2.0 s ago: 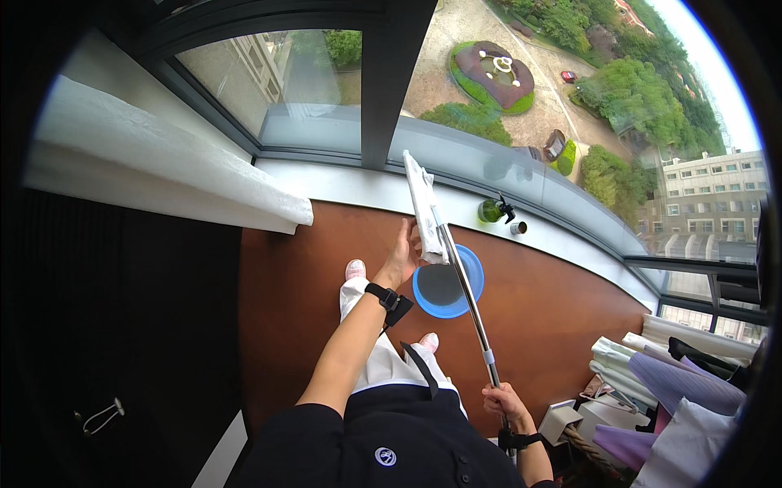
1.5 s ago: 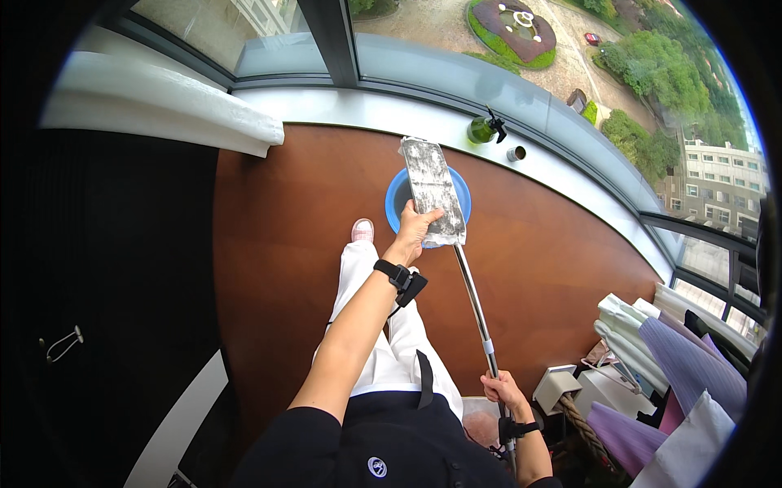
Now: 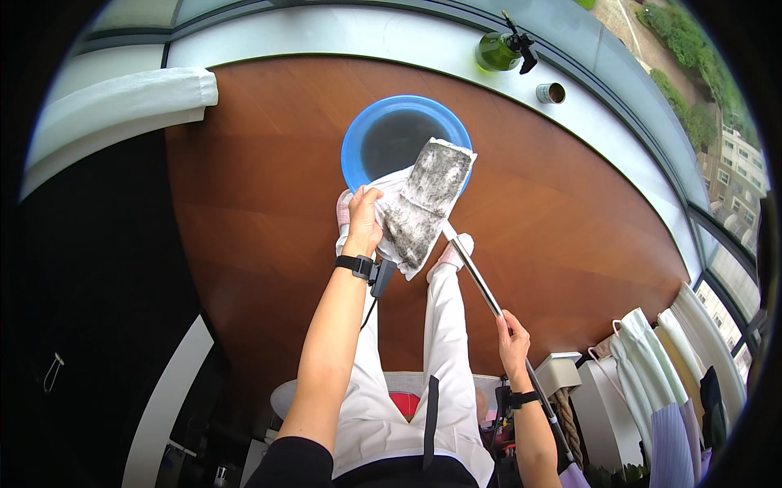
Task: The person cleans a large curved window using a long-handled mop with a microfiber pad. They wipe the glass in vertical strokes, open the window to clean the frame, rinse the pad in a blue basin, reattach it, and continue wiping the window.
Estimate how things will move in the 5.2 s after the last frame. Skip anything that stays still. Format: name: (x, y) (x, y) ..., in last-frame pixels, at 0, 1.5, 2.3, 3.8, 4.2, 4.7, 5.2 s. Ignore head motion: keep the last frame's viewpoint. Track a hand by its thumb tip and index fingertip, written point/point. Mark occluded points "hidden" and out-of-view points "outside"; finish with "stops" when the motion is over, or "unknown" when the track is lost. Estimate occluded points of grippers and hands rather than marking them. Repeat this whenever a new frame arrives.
flat mop with white head and metal handle: (456, 242) (452, 220) (486, 181) (497, 245) (530, 243) (546, 236) (537, 235)
dirty white mop cloth: (422, 204) (418, 169) (438, 207) (395, 151) (425, 167) (398, 159) (405, 162)
left hand: (379, 192)/(375, 188) (430, 173)/(415, 164) (445, 205)/(439, 206) (393, 154)/(385, 148) (418, 182)/(421, 173) (406, 186)/(412, 166) (404, 180)/(415, 157)
right hand: (500, 319)/(502, 316) (495, 306)/(498, 301) (496, 282)/(492, 277) (501, 331)/(497, 328) (505, 325)/(503, 322) (510, 320)/(507, 316) (508, 319)/(505, 316)

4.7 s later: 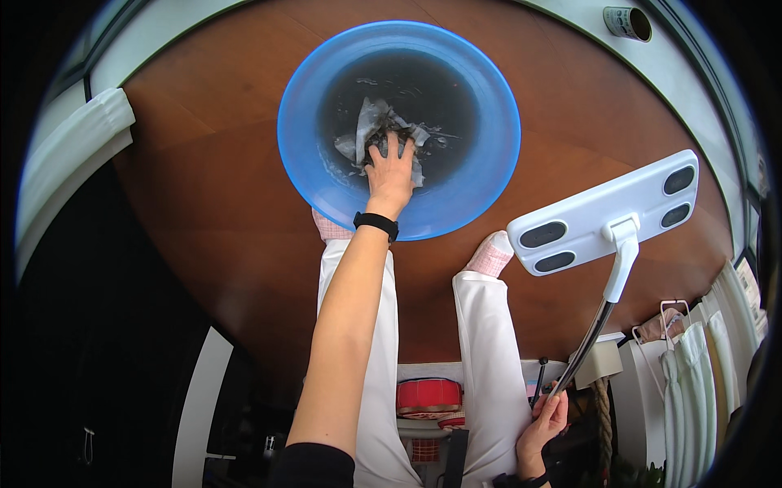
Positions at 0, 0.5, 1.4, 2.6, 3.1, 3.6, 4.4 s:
flat mop with white head and metal handle: (623, 264) (609, 260) (602, 255) (599, 253) (586, 250) (583, 250) (597, 253)
dirty white mop cloth: (385, 137) (395, 142) (406, 158) (409, 166) (389, 156) (381, 152) (434, 153)
left hand: (404, 176)/(409, 144) (398, 170)/(410, 132) (398, 145)/(402, 148) (396, 161)/(388, 170) (371, 160)/(374, 150) (356, 148)/(364, 160) (416, 163)/(424, 134)

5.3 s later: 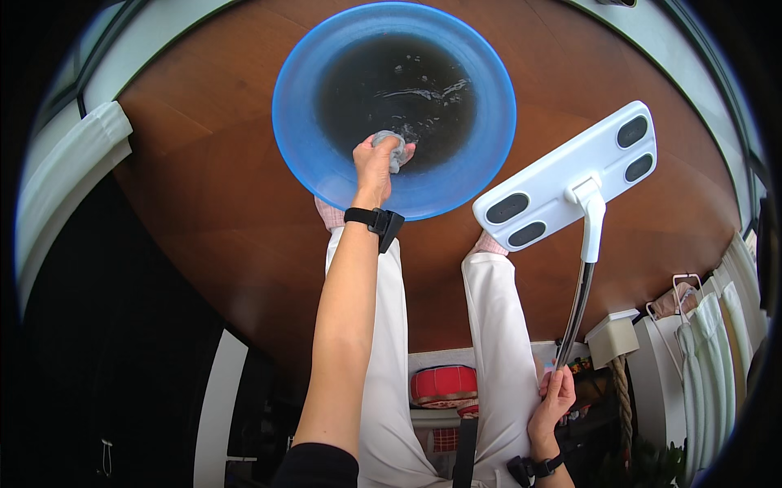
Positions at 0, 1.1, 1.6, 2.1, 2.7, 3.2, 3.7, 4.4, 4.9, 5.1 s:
flat mop with white head and metal handle: (593, 223) (593, 223) (592, 221) (592, 219) (570, 225) (553, 228) (555, 326) hidden hidden hidden
dirty white mop cloth: (391, 149) (385, 135) (348, 142) (398, 157) (370, 159) (389, 160) (405, 293) hidden hidden hidden
left hand: (399, 140)/(397, 135) (378, 129)/(388, 153) (380, 160)/(372, 132) (410, 169)/(408, 156) (366, 135)/(378, 148) (393, 141)/(397, 162) (539, 378)/(520, 287) unknown
right hand: (560, 371)/(553, 363) (563, 369)/(555, 363) (561, 369)/(553, 364) (560, 370)/(553, 363) (551, 374)/(548, 364) (548, 382)/(546, 372) (555, 405)/(559, 395) outside unknown

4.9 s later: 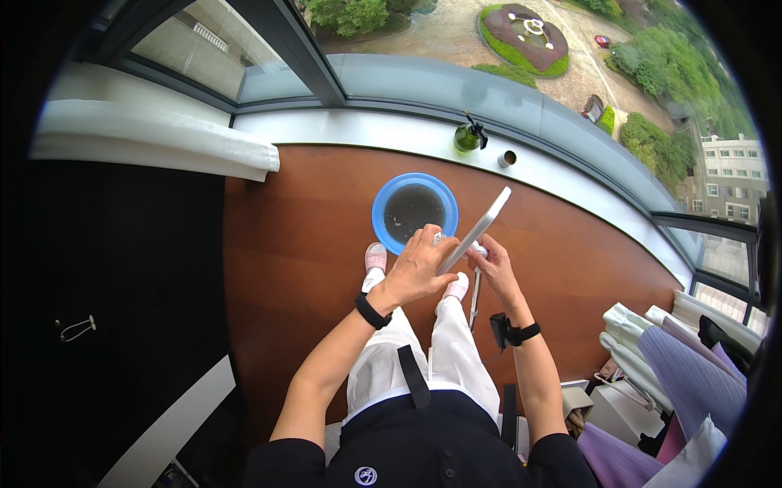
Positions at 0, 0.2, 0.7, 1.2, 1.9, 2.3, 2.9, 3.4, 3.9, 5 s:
flat mop with white head and metal handle: (478, 248) (496, 251) (509, 237) (472, 229) (512, 221) (516, 223) (499, 237) (500, 243) (487, 248) (455, 239)
dirty white mop cloth: (437, 238) (420, 231) (438, 226) (448, 258) (424, 230) (429, 223) (402, 224) (414, 208) (446, 182) (497, 209)
left hand: (447, 266)/(455, 240) (417, 248)/(422, 206) (433, 218)/(431, 220) (443, 252)/(434, 255) (371, 202)/(374, 205) (378, 220)/(392, 195) (411, 196)/(400, 193) (417, 172)/(415, 166) (416, 194)/(433, 163) (492, 222)/(497, 215)
right hand: (467, 250)/(467, 246) (486, 248)/(488, 240) (493, 231)/(497, 223) (454, 227)/(473, 211) (496, 217)/(505, 206) (501, 218)/(504, 212) (481, 235)/(486, 214) (485, 241)/(487, 225) (476, 248)/(480, 236) (449, 250)/(455, 232)

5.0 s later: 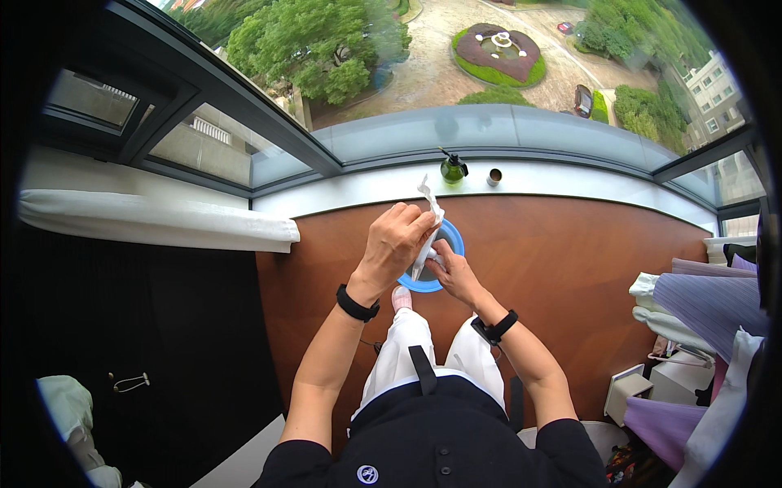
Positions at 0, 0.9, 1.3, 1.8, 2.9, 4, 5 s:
flat mop with white head and metal handle: (431, 253) (465, 278) (468, 279) (479, 276) (473, 284) (471, 253) (447, 221)
dirty white mop cloth: (431, 213) (457, 233) (464, 231) (465, 235) (462, 242) (460, 226) (461, 219)
left hand: (433, 224)/(432, 218) (418, 263)/(418, 251) (404, 239)/(401, 244) (380, 232)/(396, 232) (406, 222)/(401, 201) (468, 272)/(462, 239) (428, 228)/(413, 218)
right hand: (428, 262)/(430, 247) (453, 258)/(450, 237) (472, 257)/(469, 235) (493, 259)/(490, 238) (470, 267)/(479, 228) (453, 241)/(451, 218) (438, 240)/(440, 220)

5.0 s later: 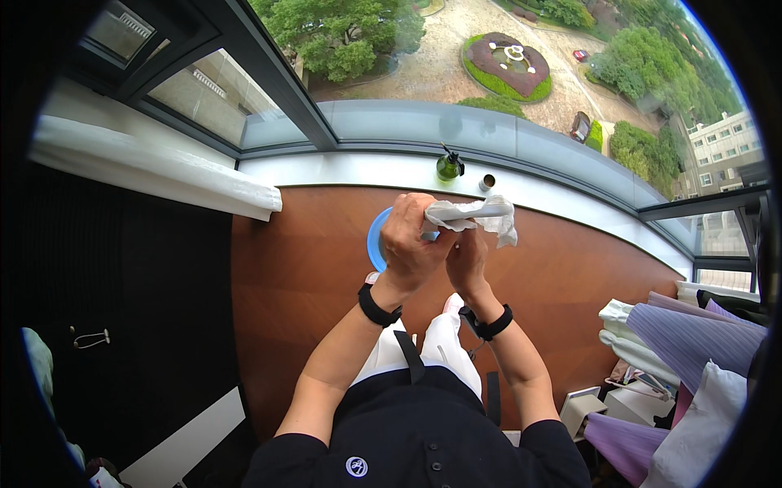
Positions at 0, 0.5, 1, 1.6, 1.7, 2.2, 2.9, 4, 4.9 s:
flat mop with white head and metal handle: (464, 215) (481, 252) (483, 255) (478, 263) (480, 261) (479, 271) (455, 292) (456, 282) (462, 281)
dirty white mop cloth: (479, 215) (491, 212) (503, 217) (501, 223) (501, 223) (493, 221) (478, 212) (442, 236) (444, 245)
left hand: (451, 217)/(442, 205) (424, 226)/(425, 201) (429, 225)/(428, 209) (431, 226)/(425, 214) (429, 236)/(427, 218) (432, 223)/(437, 212) (429, 245)/(441, 247) (450, 197)/(459, 190) (449, 204)/(459, 194)
right hand: (446, 232)/(453, 212) (477, 228)/(482, 216) (484, 231)/(489, 223) (479, 237)/(479, 240) (482, 236)/(482, 236) (502, 238)/(500, 214) (477, 221)/(475, 200) (428, 254)/(429, 220) (429, 260)/(424, 224)

